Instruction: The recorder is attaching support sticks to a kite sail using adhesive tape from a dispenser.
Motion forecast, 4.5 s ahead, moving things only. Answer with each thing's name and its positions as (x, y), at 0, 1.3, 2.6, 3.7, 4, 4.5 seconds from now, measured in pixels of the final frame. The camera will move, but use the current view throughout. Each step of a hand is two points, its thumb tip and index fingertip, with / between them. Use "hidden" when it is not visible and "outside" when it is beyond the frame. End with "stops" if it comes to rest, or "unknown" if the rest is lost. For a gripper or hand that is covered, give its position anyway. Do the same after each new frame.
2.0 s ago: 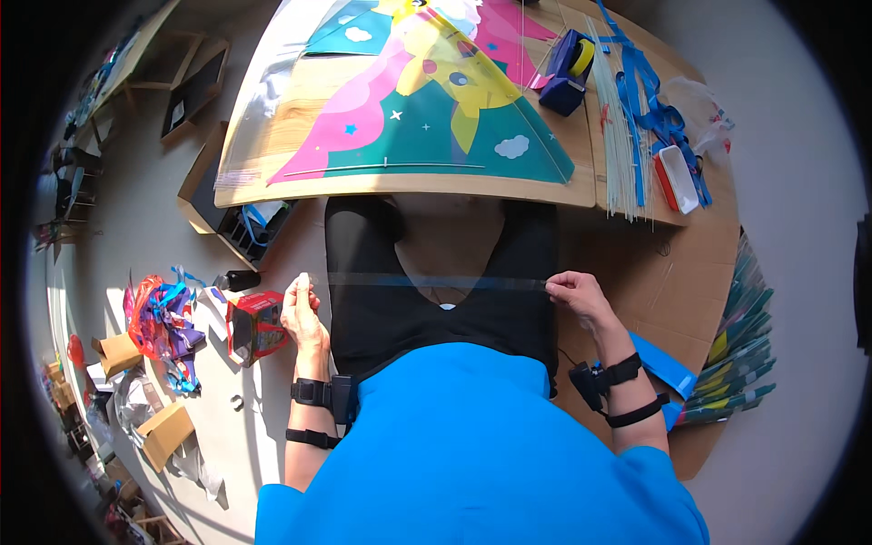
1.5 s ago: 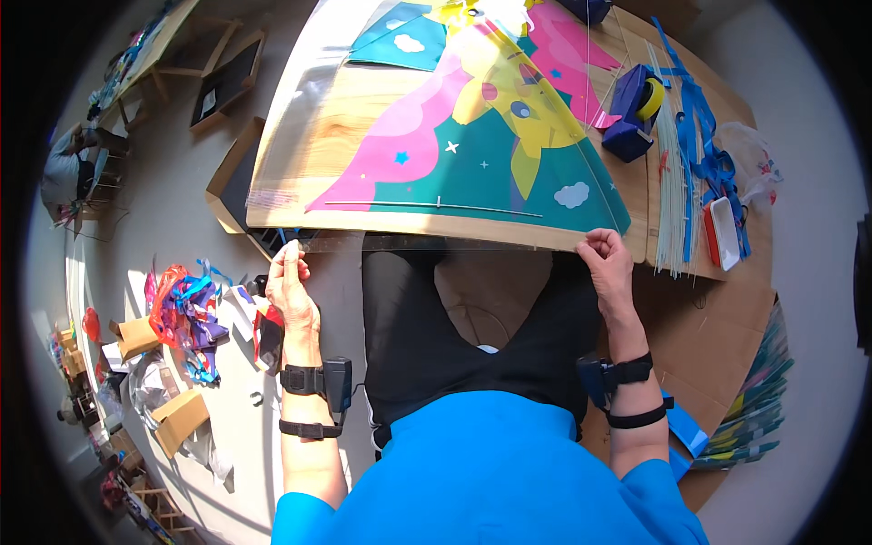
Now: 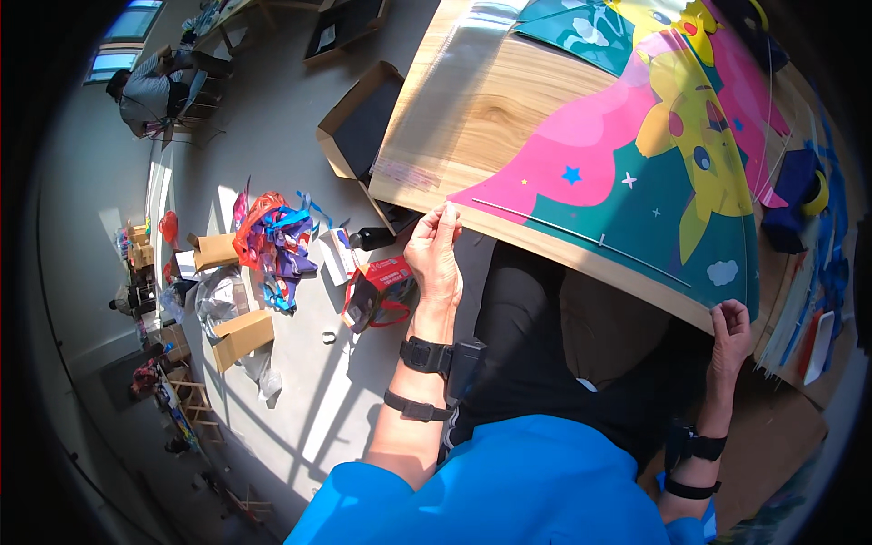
left hand: (449, 209)/(449, 206) (464, 197)/(458, 192) (455, 196)/(449, 190) stops
right hand: (716, 308)/(723, 303) (708, 294)/(716, 290) (702, 290)/(712, 287) (700, 289)/(710, 287) unknown

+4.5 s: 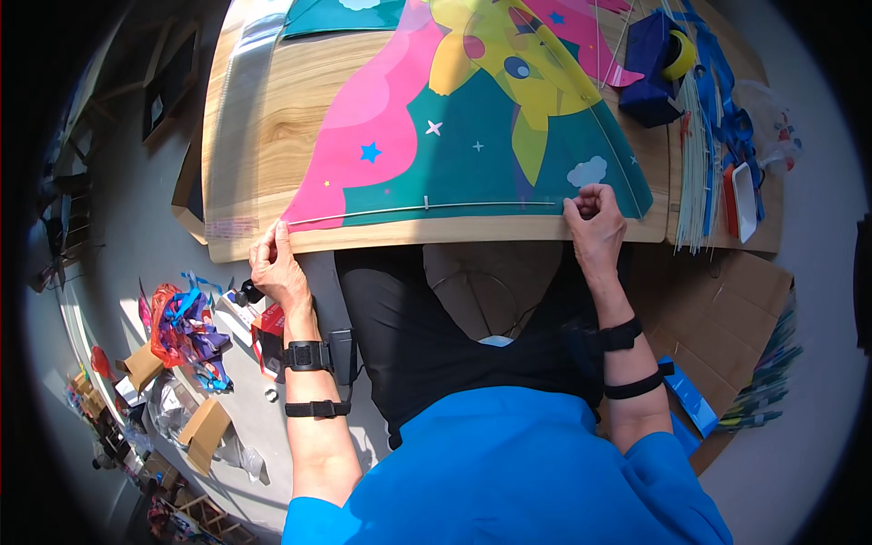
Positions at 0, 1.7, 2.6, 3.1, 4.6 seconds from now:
left hand: (283, 224)/(277, 221) (286, 225)/(282, 223) (342, 250)/(299, 213) (330, 251)/(292, 215) (399, 267)/(395, 217)
right hand: (570, 201)/(583, 194) (577, 201)/(587, 194) (462, 235)/(474, 189) (429, 245)/(436, 190) (675, 152)/(675, 147)

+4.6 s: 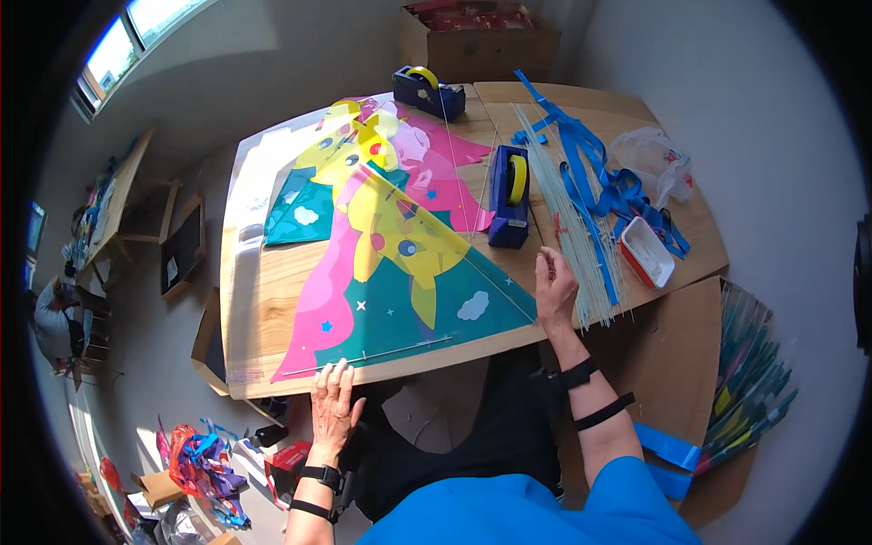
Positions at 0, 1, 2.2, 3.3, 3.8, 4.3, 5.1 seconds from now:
short clear tape piece: hidden (515, 220) (517, 234) (455, 297) (375, 347) stops
left hand: (362, 403)/(349, 367) (414, 413)/(417, 372) (411, 413)/(415, 371) (409, 409)/(412, 377) (375, 399)/(372, 365) (378, 397)/(372, 364) (380, 392)/(374, 360)
right hand: (537, 257)/(542, 250) (521, 224)/(527, 234) (522, 240)/(519, 247) (470, 308)/(456, 305) (391, 350)/(380, 355) stops

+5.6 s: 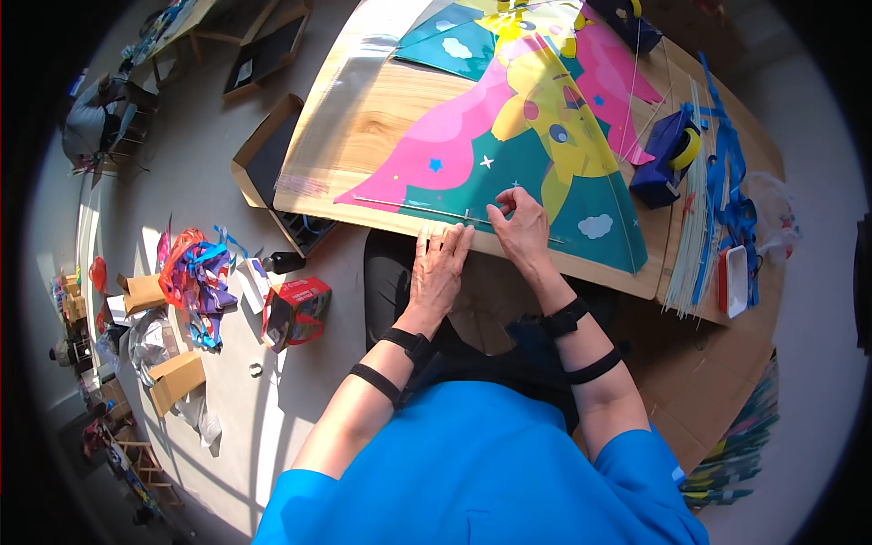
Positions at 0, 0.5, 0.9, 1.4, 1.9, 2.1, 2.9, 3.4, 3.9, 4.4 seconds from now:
short clear tape piece: hidden hidden hidden hidden (659, 187) (653, 195) (656, 188) (657, 183) (582, 189) (476, 204)
left hand: (453, 259)/(470, 225) (454, 261)/(469, 227) (454, 262)/(473, 229) (538, 306)/(561, 293) (621, 226)/(640, 202) (626, 224)/(643, 204) (632, 207)/(642, 191) (634, 211)/(643, 201) (447, 299)/(466, 278) (431, 259)/(447, 228)
right hand: (490, 210)/(503, 199) (477, 213)/(498, 209) (496, 194)/(509, 200) (666, 180)/(662, 186) (660, 192)/(654, 199) (655, 199)/(649, 199) (671, 208)/(667, 207) (659, 186)/(655, 194) (665, 199)/(669, 211) (490, 217)/(474, 212)

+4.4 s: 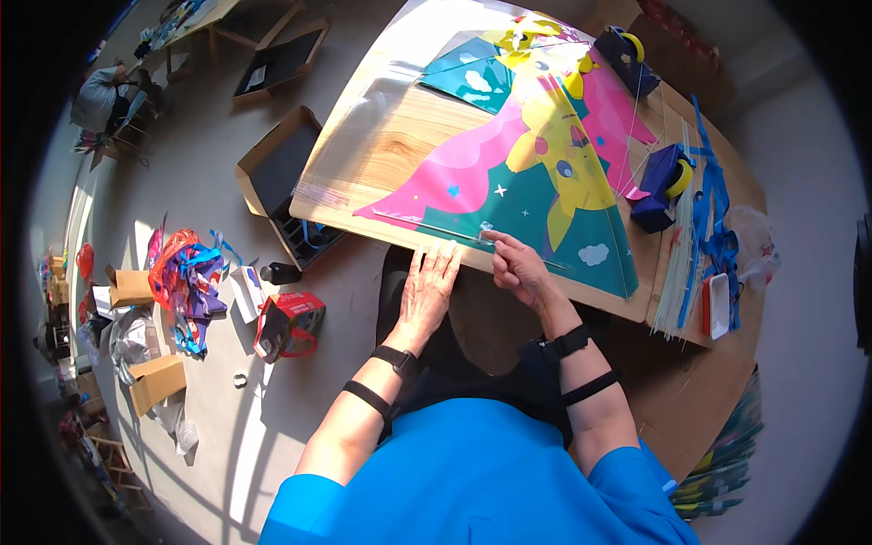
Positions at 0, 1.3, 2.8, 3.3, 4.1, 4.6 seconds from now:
pink and teal cartoon kite sail: (525, 188) (525, 188) (525, 188) (520, 182) (748, 282) (779, 106)
right hand: (499, 241)/(483, 236) (486, 246)/(471, 239) (502, 209)/(510, 216) (602, 270)/(608, 269) (790, 363)/(769, 328) unknown

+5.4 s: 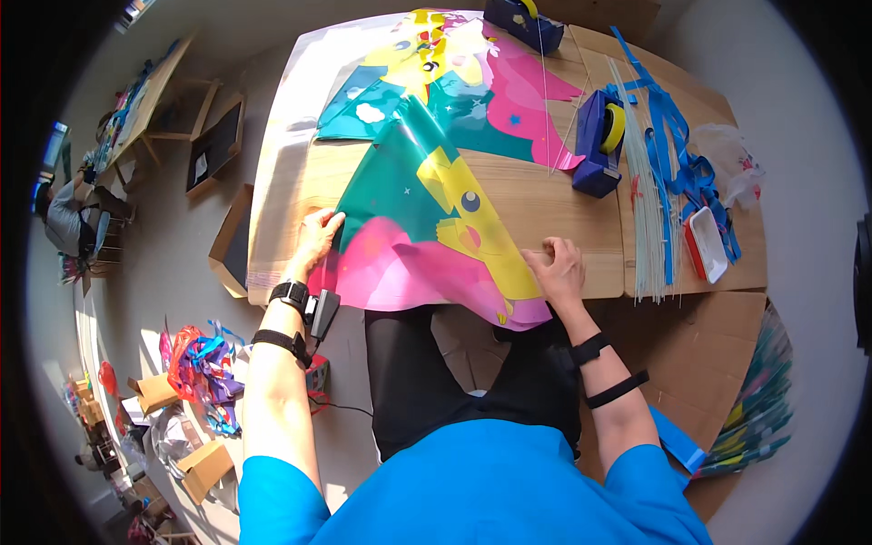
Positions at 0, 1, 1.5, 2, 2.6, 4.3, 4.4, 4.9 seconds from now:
pink and teal cartoon kite sail: (429, 229) (435, 200) (448, 197) (449, 196) (449, 195) (468, 205) stops
left hand: (344, 218)/(343, 221) (478, 255)/(486, 258) (405, 288)/(400, 262) (370, 249)/(368, 232) (392, 259)/(390, 234) (402, 312)/(391, 274) (402, 312)/(390, 275) (426, 309)/(422, 270)
right hand: (528, 257)/(548, 246) (519, 252)/(523, 223) (539, 259)/(553, 238) (561, 247)/(574, 246) (559, 249)/(573, 242) (531, 280)/(540, 243) (513, 290)/(522, 250) (554, 289)/(581, 264)

